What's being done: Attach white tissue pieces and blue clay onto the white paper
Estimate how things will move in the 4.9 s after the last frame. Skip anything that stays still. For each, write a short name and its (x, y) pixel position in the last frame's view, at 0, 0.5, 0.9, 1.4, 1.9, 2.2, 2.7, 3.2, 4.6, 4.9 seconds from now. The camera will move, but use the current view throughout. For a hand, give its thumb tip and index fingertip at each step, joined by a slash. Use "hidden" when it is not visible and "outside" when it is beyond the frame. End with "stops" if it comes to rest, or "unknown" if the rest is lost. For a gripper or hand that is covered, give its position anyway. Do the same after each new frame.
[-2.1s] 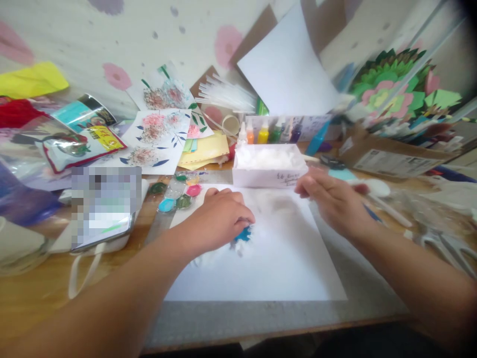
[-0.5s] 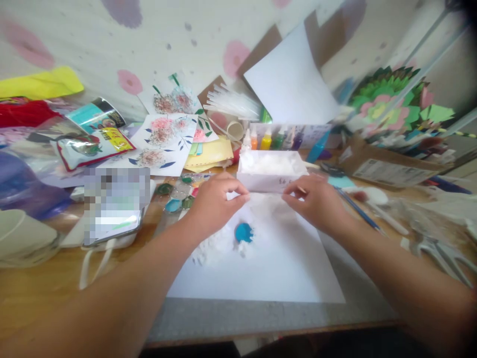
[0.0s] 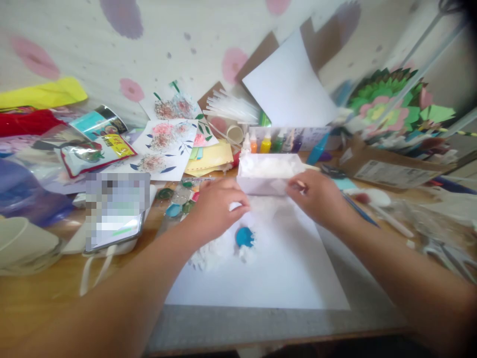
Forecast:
wooden sculpting tool: (301, 185) (279, 205) (280, 214) (273, 212) (274, 215) (274, 216) (273, 230) (281, 195) (271, 204) (266, 211)
small white tissue piece: (261, 204) (247, 211) (255, 224) (255, 223) (250, 219) (251, 221) (255, 217) (257, 204) (251, 213) (247, 211)
left hand: (248, 207)/(247, 212) (237, 211)/(236, 217) (243, 223)/(245, 230) (248, 227)/(250, 234) (239, 217)/(239, 222) (239, 224)/(242, 232) (240, 217)/(241, 224) (257, 221)/(255, 194) (237, 220)/(237, 226) (236, 212)/(234, 220)
right hand: (287, 189)/(286, 192) (262, 206)/(267, 216) (266, 223)/(269, 228) (260, 216)/(262, 227) (259, 223)/(260, 230) (261, 220)/(264, 228) (271, 224)/(258, 220) (261, 200)/(264, 205) (260, 193)/(257, 210) (251, 212)/(255, 225)

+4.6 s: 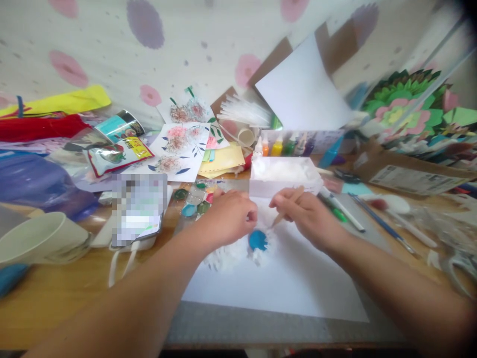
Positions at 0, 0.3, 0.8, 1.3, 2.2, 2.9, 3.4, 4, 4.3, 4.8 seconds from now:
wooden sculpting tool: (287, 206) (280, 212) (289, 204) (280, 209) (280, 209) (302, 197) hidden hidden hidden (278, 211)
small white tissue piece: (264, 214) (259, 212) (267, 220) (264, 219) (265, 219) (268, 215) (270, 209) (274, 207) (262, 202) (259, 215)
left hand: (251, 220)/(251, 227) (250, 213)/(248, 220) (256, 229)/(258, 239) (253, 224)/(254, 231) (256, 227)/(256, 235) (253, 225)/(254, 227) (256, 221)/(257, 222) (256, 215)/(264, 206) (255, 203)/(252, 208) (249, 214)/(249, 223)
right hand: (276, 195)/(272, 211) (265, 213)/(269, 226) (275, 201)/(277, 219) (265, 210)/(268, 224) (264, 213)/(269, 227) (289, 188)/(292, 203) (288, 219)/(279, 211) (290, 209)/(289, 213) (275, 199)/(272, 209) (265, 212)/(274, 230)

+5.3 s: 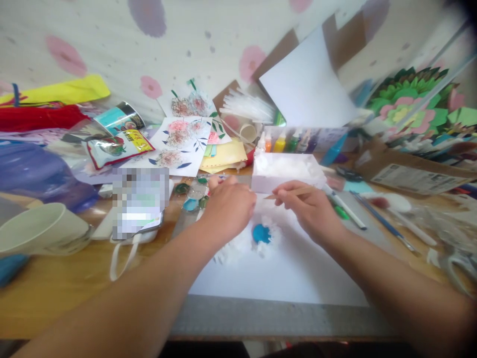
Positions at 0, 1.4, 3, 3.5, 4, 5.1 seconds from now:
wooden sculpting tool: (287, 194) (279, 201) hidden hidden (348, 221) (284, 202)
small white tissue piece: (262, 204) (265, 207) (292, 218) (284, 210) hidden hidden
left hand: (249, 205)/(247, 216) (252, 216)/(253, 225) (286, 224)/(282, 224) (279, 209)/(279, 212) (249, 214)/(255, 217) (254, 224)/(250, 232)

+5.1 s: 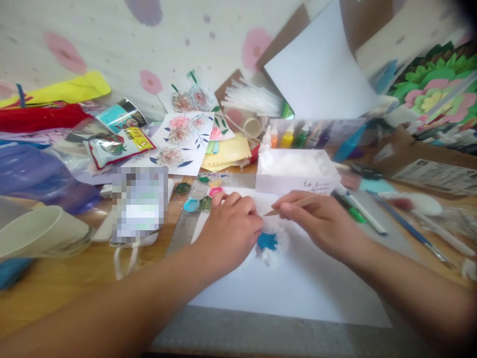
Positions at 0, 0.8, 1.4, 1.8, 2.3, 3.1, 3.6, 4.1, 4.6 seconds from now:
wooden sculpting tool: (292, 206) (307, 198) (318, 193) (318, 197) (318, 201) (294, 212) (294, 224) (299, 202) hidden
left hand: (258, 227)/(254, 236) (258, 224)/(253, 231) (263, 244)/(271, 247) (259, 239)/(257, 238) (255, 233)/(251, 241) (259, 237)/(253, 240) (260, 229)/(250, 239) (258, 231)/(254, 238) (260, 235)/(263, 244)
right hand: (280, 205)/(276, 220) (265, 217)/(264, 230) (305, 186)/(300, 207) (308, 198)/(306, 209) (304, 202)/(304, 210) (279, 208)/(278, 230) (270, 220)/(270, 235) (285, 199)/(290, 220) (351, 204)/(356, 219)

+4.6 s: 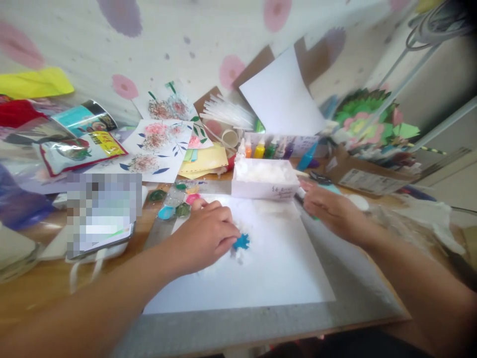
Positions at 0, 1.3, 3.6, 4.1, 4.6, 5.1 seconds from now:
wooden sculpting tool: hidden (252, 252) hidden hidden (317, 225) (282, 232)
left hand: (234, 237)/(237, 245) (231, 237)/(227, 240) (233, 243)/(227, 245) (233, 242)/(225, 245) (230, 235)/(228, 240) (234, 250)/(243, 250)
right hand: (305, 205)/(310, 217) (252, 245)/(248, 246) unknown

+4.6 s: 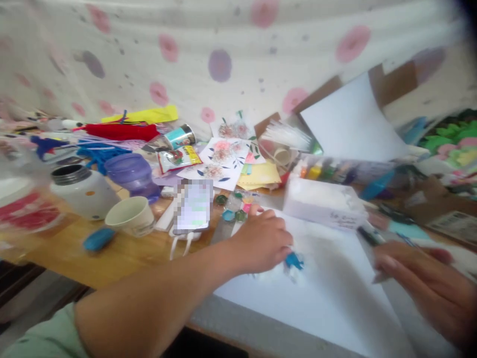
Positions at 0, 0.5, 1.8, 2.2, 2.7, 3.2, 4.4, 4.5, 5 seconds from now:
wooden sculpting tool: (402, 266) (350, 262) (329, 262) (321, 263) (323, 247) (339, 255) (332, 257) (324, 267) (343, 236)
left hand: (290, 248)/(285, 252) (292, 264)/(301, 267) (288, 254)/(297, 259) (286, 251)/(286, 255) (289, 255)/(297, 259) (288, 254)/(296, 256) (289, 252)/(291, 254) stops
right hand: (379, 261)/(371, 270) (344, 258)/(333, 261) (329, 263)/(311, 261) (324, 265)/(304, 261) (320, 248)/(302, 243) (340, 252)/(325, 254) (325, 250)/(321, 256) (320, 259)/(314, 263) (330, 231)/(322, 245)

